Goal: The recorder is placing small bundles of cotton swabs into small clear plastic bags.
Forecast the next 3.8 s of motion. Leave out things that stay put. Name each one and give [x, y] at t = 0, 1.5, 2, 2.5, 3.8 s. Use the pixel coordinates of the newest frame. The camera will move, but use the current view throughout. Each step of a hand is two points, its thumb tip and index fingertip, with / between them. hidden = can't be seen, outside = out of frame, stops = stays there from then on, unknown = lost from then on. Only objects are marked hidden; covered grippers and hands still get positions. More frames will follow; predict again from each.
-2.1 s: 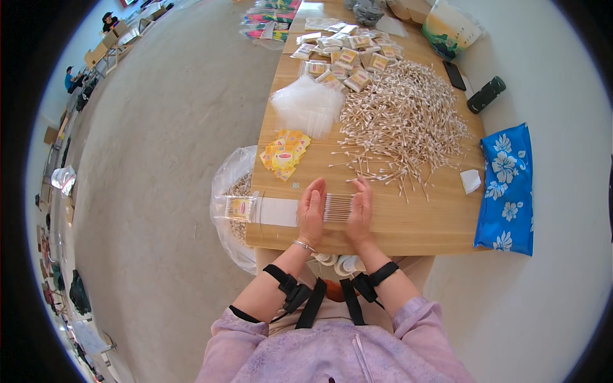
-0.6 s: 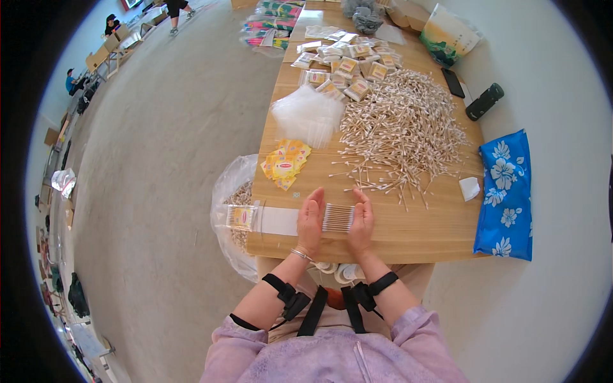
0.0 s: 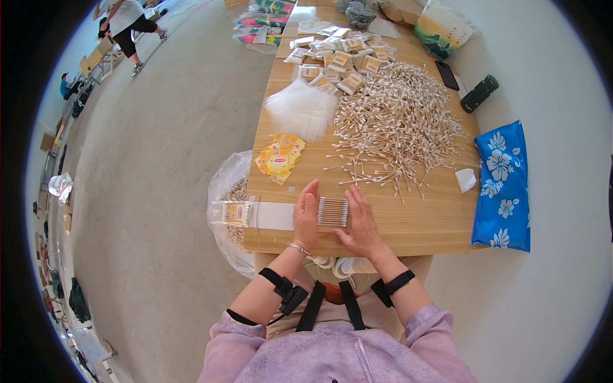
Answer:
left hand: [306, 192]/[314, 182] [323, 238]/[323, 217] [333, 249]/[330, 222] [336, 248]/[329, 219] [337, 238]/[328, 208]

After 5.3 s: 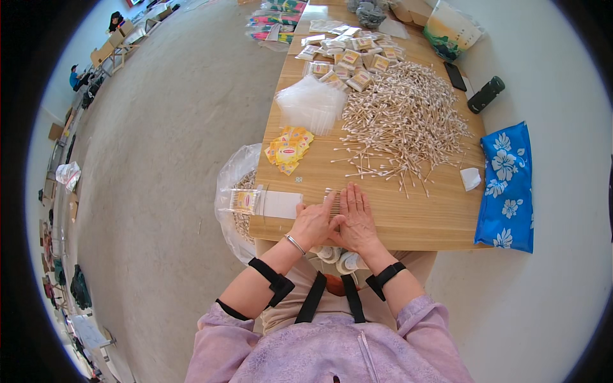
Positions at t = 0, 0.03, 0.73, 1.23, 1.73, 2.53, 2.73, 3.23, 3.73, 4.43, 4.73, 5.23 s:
small bundle of cotton swabs: [336, 203] [336, 203] [332, 205] [329, 209] [311, 207] [283, 206] [284, 205] [284, 205] [276, 204] [265, 203] [264, 203] [258, 202]
small clear bag with yellow label and swabs: [242, 201] [242, 201] [242, 201] [242, 201] [242, 201] [242, 201] [242, 201] [242, 201] [257, 204] [254, 203] stops
left hand: [342, 219]/[331, 192] [342, 219]/[331, 192] [328, 185]/[328, 181] [317, 196]/[320, 184] [299, 189]/[307, 180] [265, 188]/[277, 178] [266, 191]/[278, 180] [274, 193]/[278, 181] [246, 190]/[248, 184] [241, 188]/[252, 185] [234, 185]/[247, 179] [237, 185]/[253, 179]

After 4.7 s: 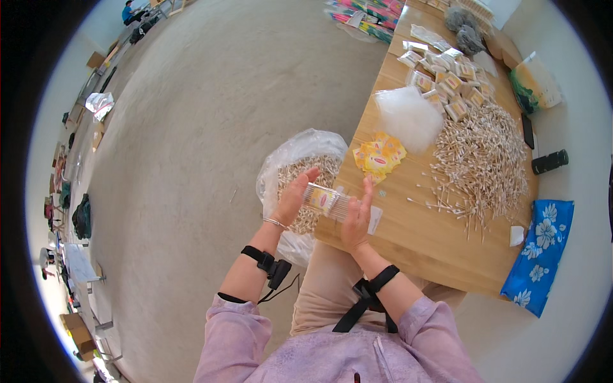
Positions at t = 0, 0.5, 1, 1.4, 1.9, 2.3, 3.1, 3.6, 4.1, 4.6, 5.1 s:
small bundle of cotton swabs: [338, 206] [326, 200] hidden hidden hidden hidden hidden hidden hidden hidden hidden
small clear bag with yellow label and swabs: [322, 199] [323, 199] [319, 196] [318, 195] [308, 190] [309, 192] [313, 195] [314, 192] [312, 194] [319, 195] [314, 191]
left hand: [306, 174]/[318, 171] [310, 176]/[325, 173] [302, 176]/[308, 170] [309, 198]/[312, 205] [320, 192]/[321, 192] [330, 191]/[330, 185] [307, 182]/[310, 187] [319, 182]/[323, 189] [316, 200]/[315, 193] [312, 181]/[320, 185] [317, 181]/[317, 190]

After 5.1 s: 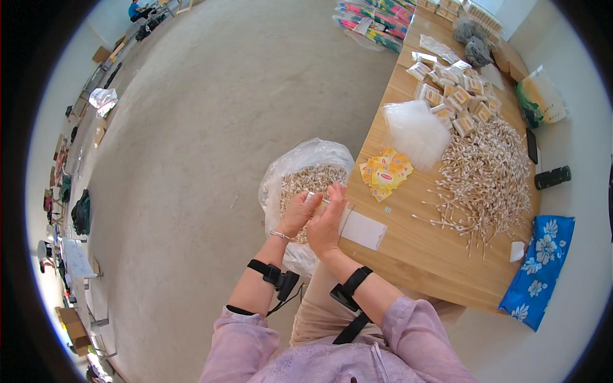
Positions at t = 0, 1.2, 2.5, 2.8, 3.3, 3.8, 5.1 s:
small clear bag with yellow label and swabs: [319, 204] [405, 269] [403, 272] [403, 271] [402, 273] [403, 275] [408, 260]
left hand: [321, 193]/[321, 203] [409, 275]/[414, 262] [411, 286]/[417, 280] [410, 283]/[416, 278] [410, 285]/[410, 279] [403, 285]/[408, 276] [409, 256]/[408, 251]
right hand: [320, 206]/[330, 187] [411, 254]/[413, 248] [415, 278]/[417, 274] [415, 278]/[418, 277] [415, 282]/[421, 278] [421, 283]/[427, 281] [413, 262]/[411, 258]

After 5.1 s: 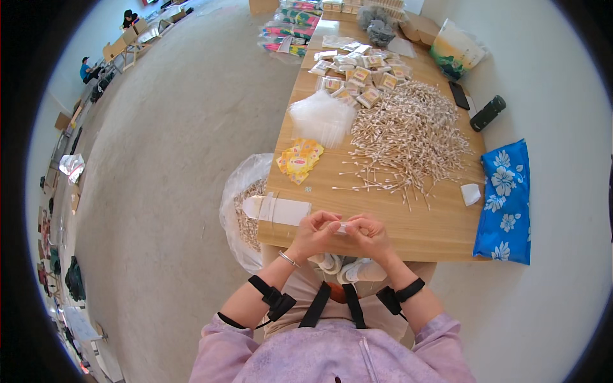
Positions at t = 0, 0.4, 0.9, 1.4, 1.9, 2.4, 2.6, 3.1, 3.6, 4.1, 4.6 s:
left hand: [340, 225]/[340, 221] [336, 227]/[333, 229] [334, 232]/[334, 221] [339, 232]/[338, 221] [332, 236]/[338, 230] [331, 237]/[341, 231] [333, 233]/[336, 221] [337, 231]/[337, 223] [334, 229]/[335, 219] [330, 233]/[337, 229] [334, 235]/[342, 228]

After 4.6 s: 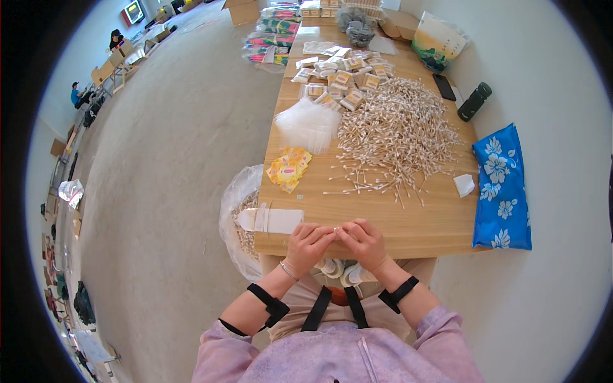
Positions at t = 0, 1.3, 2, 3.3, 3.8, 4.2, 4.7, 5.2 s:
small clear bag with yellow label and swabs: [336, 234] [332, 232] [333, 232] [332, 230] [332, 229] [334, 241] [340, 243] [334, 257]
left hand: [328, 241]/[335, 233] [326, 231]/[325, 227] [329, 233]/[328, 229] [322, 237]/[329, 230] [320, 237]/[329, 228] [326, 219]/[327, 223] [332, 250]/[340, 234] [343, 268]/[346, 256]
right hand: [347, 240]/[341, 229] [336, 231]/[337, 229] [339, 235]/[340, 228] [344, 235]/[338, 228] [344, 238]/[337, 227] [339, 219]/[338, 220] [341, 222]/[339, 224] [334, 236]/[332, 238]

